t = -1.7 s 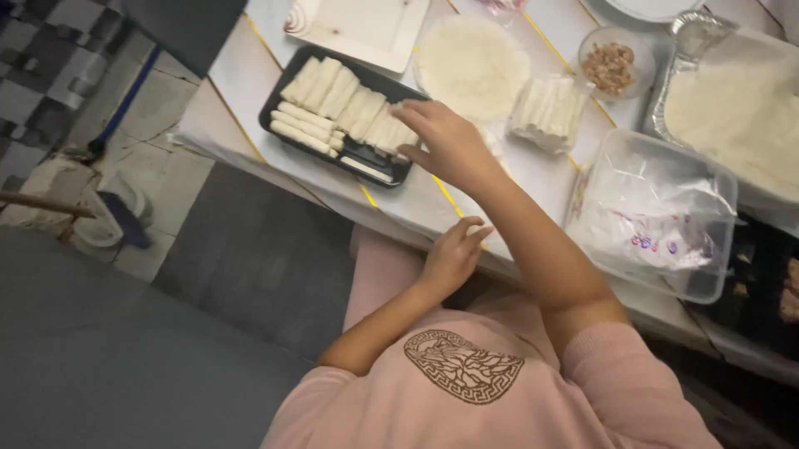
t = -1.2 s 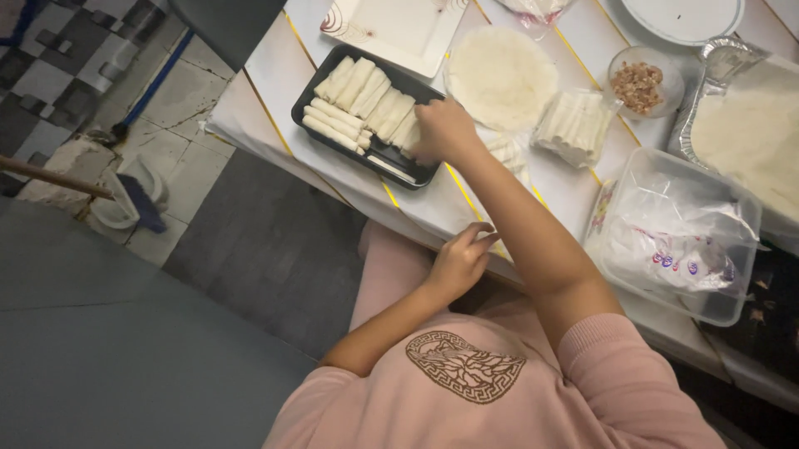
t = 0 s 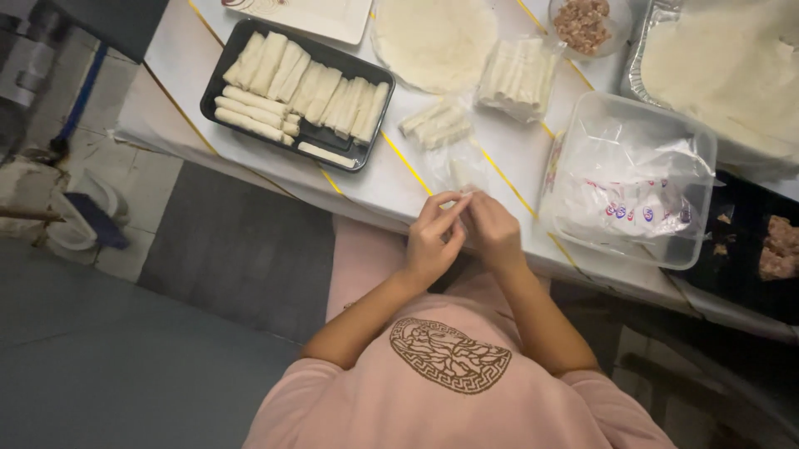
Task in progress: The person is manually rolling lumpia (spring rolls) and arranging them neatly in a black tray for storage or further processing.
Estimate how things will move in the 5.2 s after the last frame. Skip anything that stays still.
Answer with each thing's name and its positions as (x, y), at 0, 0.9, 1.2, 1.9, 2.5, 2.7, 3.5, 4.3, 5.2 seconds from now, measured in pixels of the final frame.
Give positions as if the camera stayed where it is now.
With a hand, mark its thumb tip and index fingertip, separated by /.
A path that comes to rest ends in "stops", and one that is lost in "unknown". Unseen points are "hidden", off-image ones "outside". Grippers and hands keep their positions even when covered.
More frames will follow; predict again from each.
clear plastic bag of lumpia: (444, 140) (447, 148) (448, 145) (451, 128) (441, 132) (421, 159) (443, 139) (442, 148) (455, 158)
lumpia rolls: (459, 173) (442, 153) (444, 150) (444, 150) (444, 150) (444, 150) (444, 150) (444, 150) hidden
lumpia rolls: hidden hidden hidden (350, 114) (332, 112) (373, 87) (448, 174) (464, 163) (464, 163)
left hand: (457, 219)/(469, 197) (469, 238)/(489, 215) (464, 234)/(482, 211) (448, 230)/(463, 218) (433, 229)/(450, 214) (431, 227)/(447, 208) (459, 224)/(476, 200) (456, 228)/(475, 203) (420, 157)/(436, 146)
right hand: (465, 202)/(466, 201) (455, 160)/(451, 148) (435, 172)/(450, 156) (356, 136)/(347, 89) (359, 113)/(351, 99) (379, 93)/(376, 77) (447, 191)/(444, 185) (489, 213)/(502, 194) (486, 210)/(473, 216)

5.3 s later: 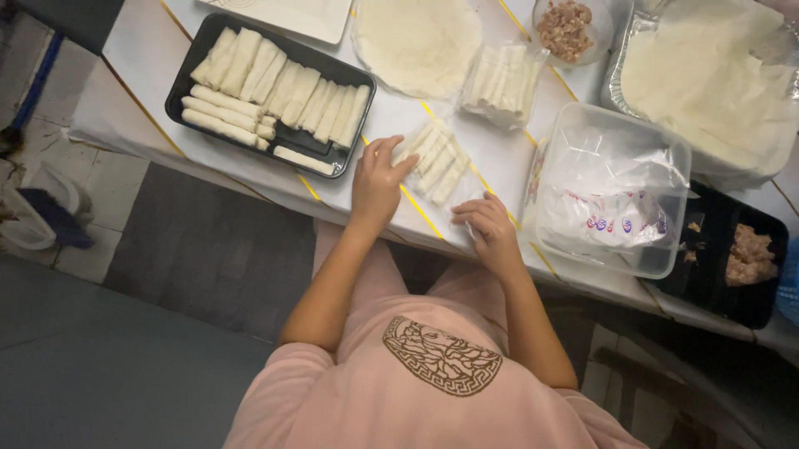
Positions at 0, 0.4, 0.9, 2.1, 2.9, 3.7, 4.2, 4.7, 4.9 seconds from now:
clear plastic bag of lumpia: (437, 165) (441, 164) (432, 161) (415, 148) (412, 155) (408, 162) stops
lumpia roll: hidden hidden hidden (294, 108) (300, 112) (436, 216) (404, 185) (386, 174) (394, 178)
lumpia roll: hidden hidden hidden (300, 114) (306, 119) (439, 224) (412, 195) (397, 187) (407, 189)
left hand: (400, 165)/(416, 160) (418, 180)/(431, 176) (428, 201)/(430, 181) (417, 220)/(414, 209) (403, 214)/(400, 198) (401, 207)/(403, 189) (390, 207)/(380, 184) (371, 195)/(369, 178) (378, 191)/(378, 177)
right hand: (467, 219)/(453, 224) (468, 217)/(455, 222) (453, 210)/(436, 195) (313, 132)/(290, 107) (308, 110)/(295, 103) (435, 232)/(443, 206) (409, 201)/(415, 177) (404, 181)/(400, 161) (418, 186)/(413, 166)

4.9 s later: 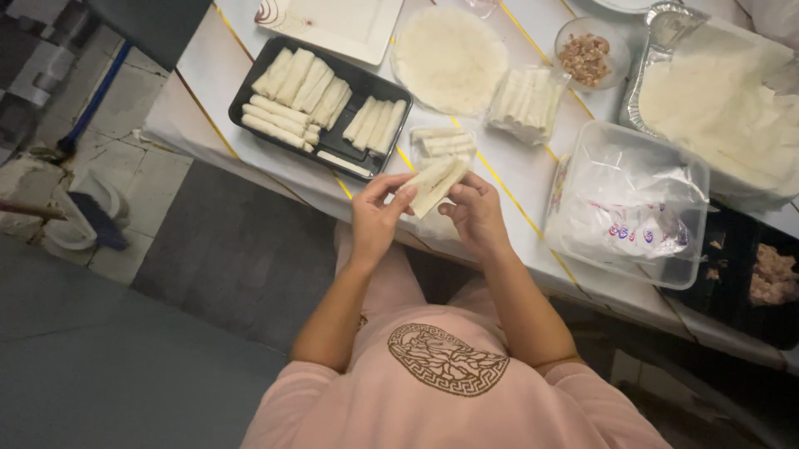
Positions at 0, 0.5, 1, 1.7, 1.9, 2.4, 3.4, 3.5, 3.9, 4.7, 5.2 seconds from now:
clear plastic bag of lumpia: (444, 147) (444, 147) (445, 155) (444, 151) (444, 152) (444, 159) (448, 156) (446, 156) (447, 160) (459, 160) (462, 132)
lumpia roll: (427, 178) (351, 128) (350, 152) stops
lumpia roll: (439, 188) (530, 198) (446, 218) (450, 221) (441, 220) (445, 190) (446, 187) (447, 187) (447, 186) hidden hidden
left hand: (415, 186)/(415, 174) (420, 174)/(407, 142) (420, 206)/(433, 187) (432, 199)/(447, 174) (435, 204)/(451, 179) (461, 218)/(481, 200) (437, 203)/(452, 187) (444, 216)/(461, 203) (429, 226)/(427, 194) (463, 153)/(455, 159) (459, 165)/(450, 137)
right hand: (449, 187)/(444, 171) (539, 198)/(534, 181) (443, 227)/(451, 206) (450, 226)/(448, 212) (441, 218)/(440, 209) (446, 211)/(451, 201) (455, 220)/(467, 165) (448, 215)/(446, 179) (481, 203)/(454, 185) (473, 135)/(484, 120) (498, 128)/(496, 118)

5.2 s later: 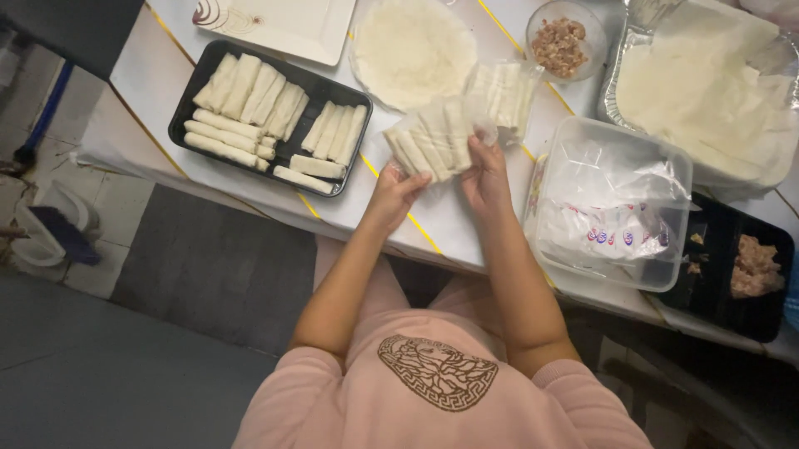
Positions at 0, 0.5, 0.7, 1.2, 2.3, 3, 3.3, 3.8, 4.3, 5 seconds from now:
clear plastic bag of lumpia: (433, 141) (428, 154) (426, 157) (423, 159) (408, 166) (385, 185) (385, 174) (394, 171) (399, 174) (399, 181)
left hand: (434, 174)/(423, 143) (420, 176)/(409, 150) (415, 173)/(398, 143) (432, 180)/(405, 136) (390, 170)/(396, 155) (325, 183)/(368, 155) (316, 179)/(379, 144) (332, 180)/(386, 149) (341, 178)/(392, 149) (342, 180)/(392, 158)
right hand: (472, 132)/(470, 121) (441, 151)/(450, 119) (439, 155)/(454, 123) (454, 142)/(453, 122) (481, 110)/(488, 86) (420, 129)/(434, 95) (475, 97)/(501, 72) (479, 138)/(484, 128) (505, 140)/(512, 137) (560, 150)/(557, 160)

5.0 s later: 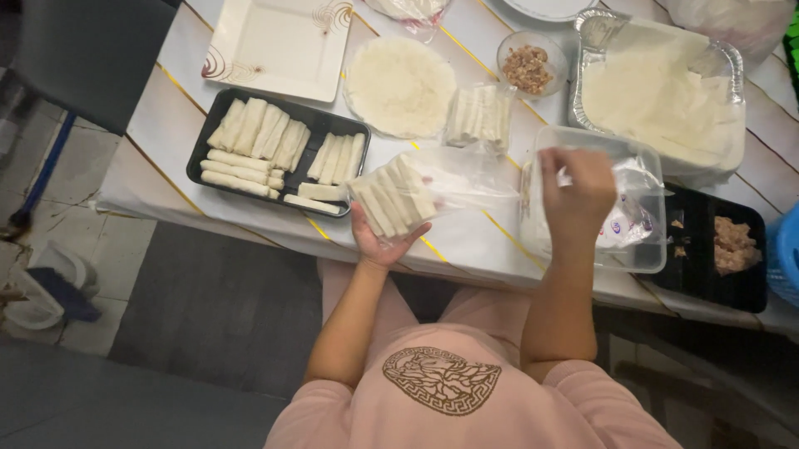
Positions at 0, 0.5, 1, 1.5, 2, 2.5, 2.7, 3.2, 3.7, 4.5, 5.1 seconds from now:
clear plastic bag of lumpia: (404, 195) (407, 196) (409, 197) (409, 200) (411, 198) (413, 199) (414, 201) (415, 203) (423, 201) (442, 191) (437, 193)
left hand: (352, 199)/(396, 175) (354, 202)/(400, 177) (359, 200)/(406, 177) (362, 203)/(406, 179) (364, 205)/(406, 180) (367, 208)/(402, 185) (369, 205)/(413, 179) (368, 207)/(415, 176) (369, 198)/(408, 172) (417, 218)/(427, 209) (426, 224)/(429, 192)
right hand: (546, 148)/(545, 157) (471, 197)/(466, 159) (515, 152)/(502, 124) (515, 155)/(496, 160) (521, 148)/(523, 137) (487, 174)/(476, 146) (504, 207)/(480, 116) (493, 209)/(455, 141) (515, 208)/(487, 131) (540, 161)/(518, 95) (451, 210)/(456, 160)

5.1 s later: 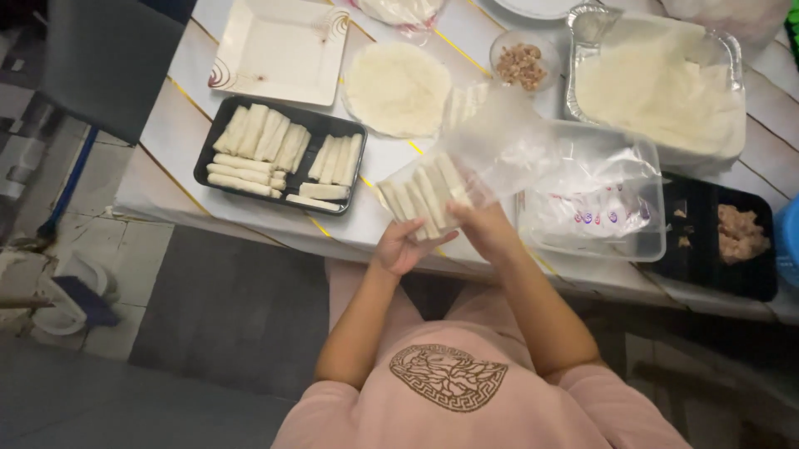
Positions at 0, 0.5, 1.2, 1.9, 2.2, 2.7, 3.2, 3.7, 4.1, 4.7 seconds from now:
clear plastic bag of lumpia: (432, 190) (437, 198) (423, 191) (431, 195) (425, 199) (437, 197) (429, 200) (428, 192) (480, 95) (494, 96)
left hand: (423, 221)/(427, 190) (405, 194)/(438, 185) (378, 197)/(428, 183) (425, 204)/(408, 186) (427, 208)/(415, 185) (410, 191)/(391, 172) (426, 200)/(410, 184) (433, 210)/(407, 169) (391, 182)/(363, 159) (396, 189)/(378, 159)
right hand: (444, 204)/(449, 157) (480, 166)/(485, 148) (415, 223)/(411, 190) (456, 190)/(459, 161) (437, 200)/(449, 170) (461, 189)/(464, 165) (434, 205)/(437, 187) (431, 205)/(440, 177) (482, 103)/(514, 81) (545, 113)/(544, 98)

